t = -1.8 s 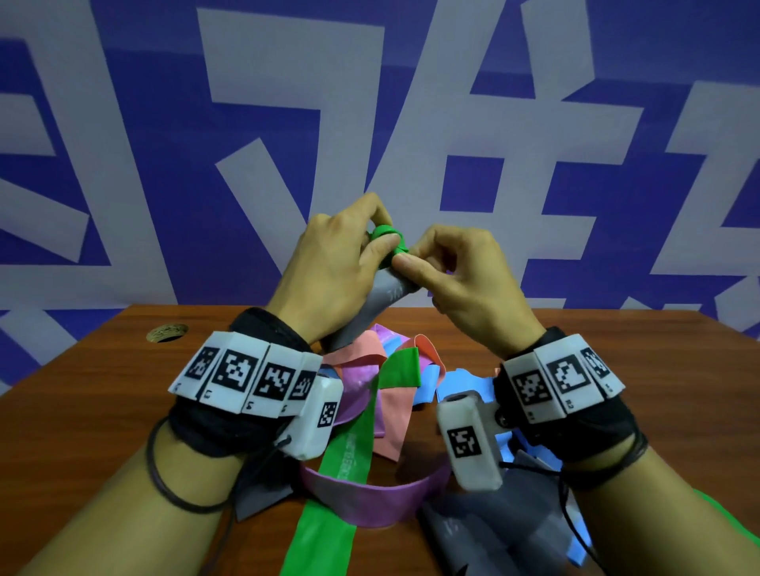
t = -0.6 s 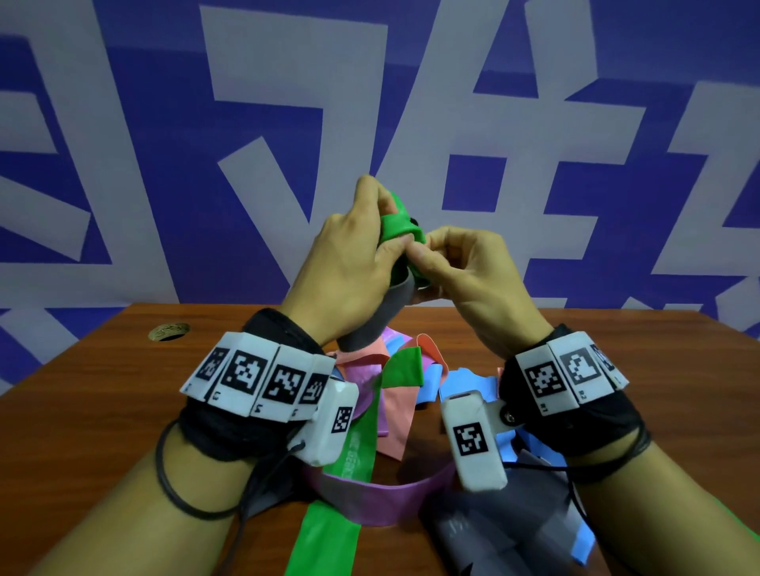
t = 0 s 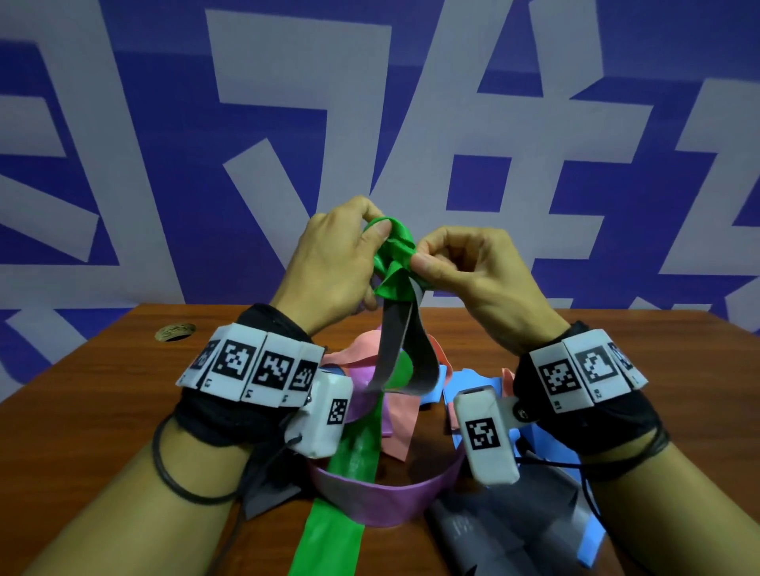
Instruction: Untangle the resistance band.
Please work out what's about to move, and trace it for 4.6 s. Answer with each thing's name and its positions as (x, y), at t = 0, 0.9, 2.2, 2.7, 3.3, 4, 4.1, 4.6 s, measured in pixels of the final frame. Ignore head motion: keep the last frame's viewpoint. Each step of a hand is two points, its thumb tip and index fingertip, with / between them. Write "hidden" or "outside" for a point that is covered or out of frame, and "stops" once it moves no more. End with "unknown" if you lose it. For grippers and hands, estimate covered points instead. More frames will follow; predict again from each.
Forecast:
green and gray resistance bands: (398, 291) (399, 290) (406, 291) (404, 282) (407, 277) (391, 274) (381, 296) (405, 432)
left hand: (384, 216)/(384, 232) (377, 215)/(377, 237) (377, 215)/(381, 232) (404, 219)/(393, 221) (381, 224)/(371, 249) (364, 245)/(368, 245) (359, 252)/(367, 241) (390, 266)/(413, 245)
right hand: (410, 255)/(416, 268) (405, 251)/(417, 265) (409, 243)/(430, 268) (423, 227)/(423, 252) (420, 251)/(433, 257) (434, 248)/(441, 253) (422, 255)/(428, 260) (396, 284)/(406, 304)

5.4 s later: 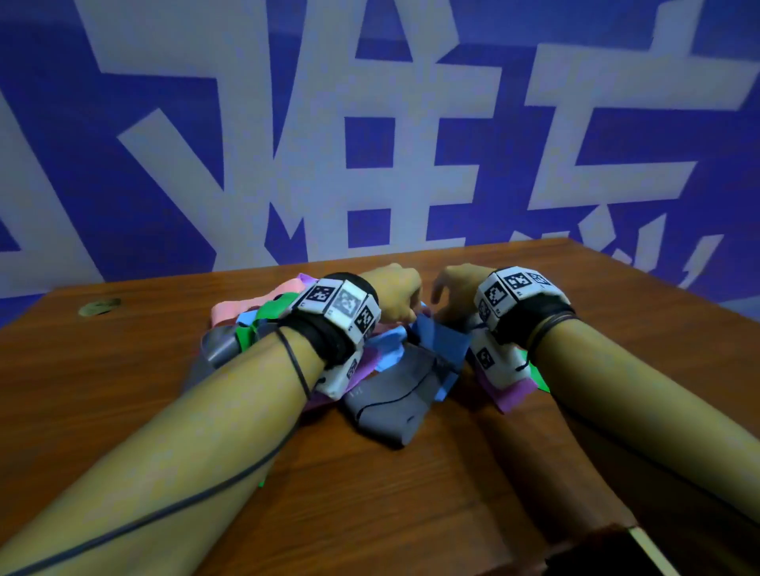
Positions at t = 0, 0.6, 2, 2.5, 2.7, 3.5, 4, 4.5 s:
knotted pink and blue resistance bands: (435, 330) (378, 261) (305, 259) (291, 244) (286, 247) (276, 226) stops
left hand: (410, 319)/(411, 317) (377, 283)/(374, 246) (312, 285)/(306, 262) (316, 261)/(297, 241) (317, 260)/(293, 243) (308, 244)/(291, 222) (295, 245)/(288, 226) (285, 227)/(280, 240)
right hand: (429, 320)/(436, 304) (386, 254)/(383, 247) (329, 247)/(332, 257) (318, 226)/(311, 242) (300, 209)/(294, 250) (300, 236)/(310, 229) (310, 237)/(306, 229) (296, 235)/(302, 232)

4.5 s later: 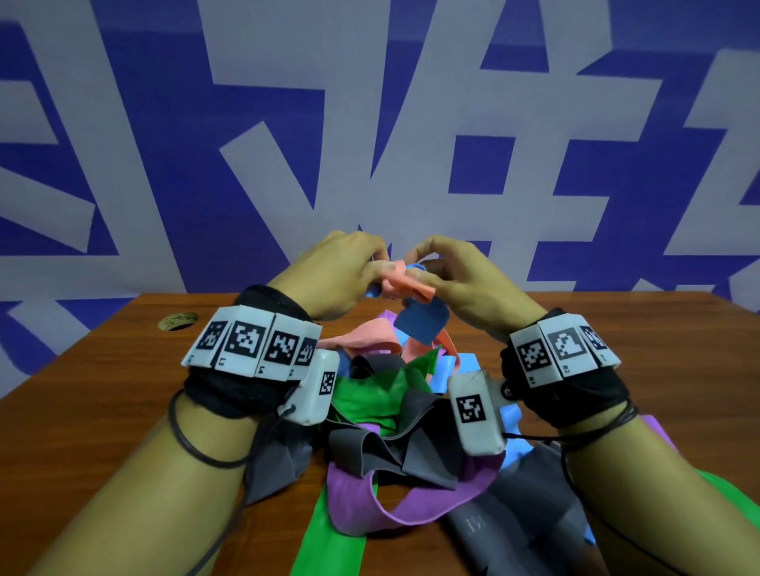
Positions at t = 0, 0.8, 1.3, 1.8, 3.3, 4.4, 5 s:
knotted pink and blue resistance bands: (398, 280) (379, 278) (391, 273) (391, 270) (388, 256) (391, 252) (391, 259)
left hand: (389, 265)/(380, 279) (362, 244)/(342, 278) (390, 266)/(387, 252) (387, 273)/(392, 259) (381, 249)/(379, 247) (406, 251)/(397, 229) (398, 255)/(388, 250)
right hand: (402, 276)/(408, 271) (380, 283)/(392, 268) (396, 280)/(394, 266) (383, 282)/(410, 264) (406, 273)/(425, 261) (404, 261)/(397, 234) (387, 255)/(409, 256)

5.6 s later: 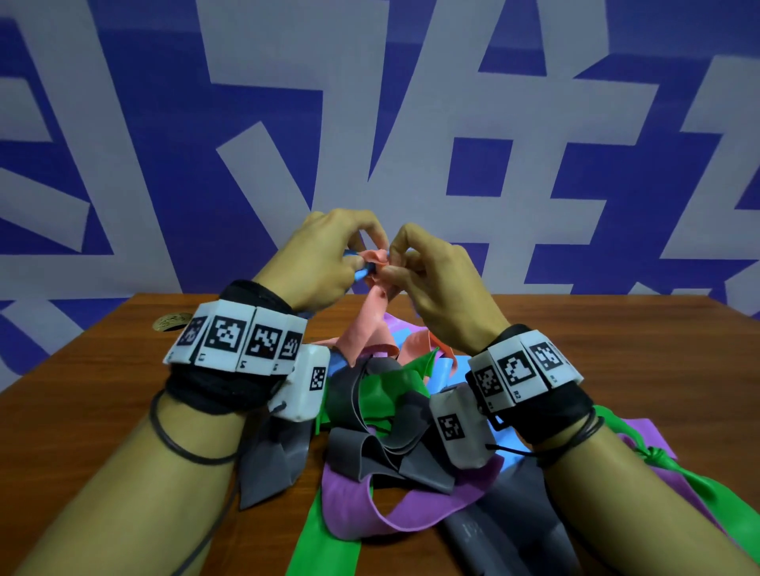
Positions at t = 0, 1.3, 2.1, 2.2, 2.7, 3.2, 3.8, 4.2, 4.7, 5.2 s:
knotted pink and blue resistance bands: (375, 265) (383, 285) (379, 264) (380, 265) (385, 266) (385, 276) (389, 261) (391, 257) (387, 257) (384, 250)
left hand: (371, 258)/(389, 249) (387, 277)/(398, 266) (392, 252)/(391, 252) (389, 253)/(390, 257) (384, 254)/(384, 261) (374, 272)/(384, 268) (384, 247)/(382, 251) (397, 245)/(391, 238) (385, 251)/(388, 248) (378, 238)/(380, 241)
right hand: (387, 268)/(399, 269) (389, 275)/(405, 277) (396, 264)/(401, 262) (396, 265)/(400, 262) (397, 267)/(402, 264) (386, 278)/(400, 280) (389, 256)/(397, 251) (394, 256)/(407, 257) (392, 255)/(409, 262) (390, 240)/(407, 252)

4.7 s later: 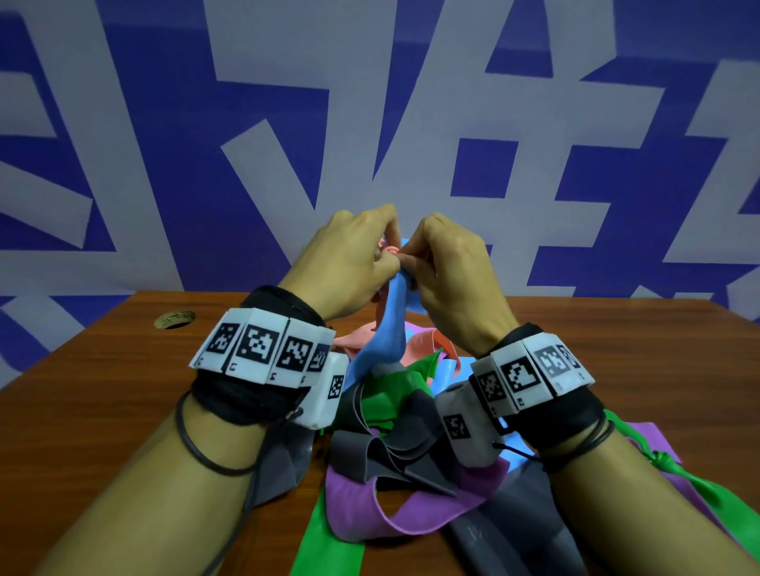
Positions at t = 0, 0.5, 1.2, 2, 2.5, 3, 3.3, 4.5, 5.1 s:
knotted pink and blue resistance bands: (393, 257) (391, 250) (398, 264) (387, 259) (395, 245) (386, 244) (391, 250) (397, 253) (399, 239)
left hand: (391, 250)/(394, 248) (384, 237)/(387, 241) (396, 243)/(390, 247) (392, 236)/(378, 238) (392, 235)/(396, 230) (381, 229)/(384, 232) (397, 241)/(382, 240) (398, 236)/(388, 234) (400, 231)/(404, 221)
right hand: (399, 255)/(415, 262) (397, 239)/(414, 252) (397, 255)/(410, 258) (386, 246)/(400, 251) (401, 251)/(416, 254) (390, 241)/(409, 254) (394, 246)/(411, 252) (386, 254)/(404, 250) (403, 236)/(412, 250)

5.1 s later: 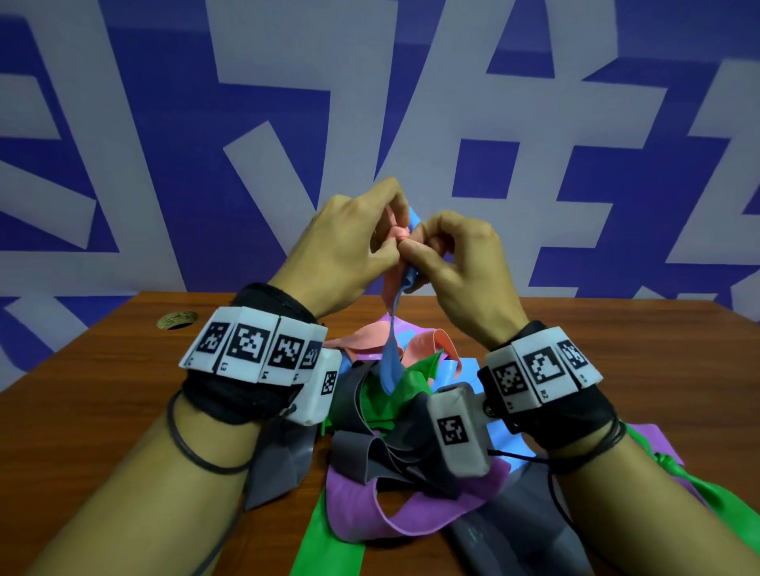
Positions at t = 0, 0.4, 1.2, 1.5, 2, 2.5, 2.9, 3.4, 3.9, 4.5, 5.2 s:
knotted pink and blue resistance bands: (399, 240) (394, 246) (394, 241) (401, 255) (392, 248) (383, 241) (398, 248) (396, 243) (394, 239) (394, 252) (390, 244)
left hand: (400, 232)/(404, 222) (385, 234)/(394, 230) (399, 226)/(385, 228) (405, 237)/(389, 242) (391, 234)/(390, 242) (369, 221)/(379, 229) (405, 233)/(397, 236) (397, 230)/(404, 229) (388, 229)/(394, 231) (400, 240)/(386, 246) (383, 210)/(384, 228)
right hand: (403, 237)/(412, 251) (398, 243)/(400, 262) (399, 236)/(405, 250) (398, 253)/(413, 260) (397, 250)/(414, 254) (389, 240)/(406, 245) (398, 246)/(415, 252) (402, 237)/(409, 267) (402, 234)/(406, 258) (394, 256)/(412, 258) (392, 236)/(410, 246)

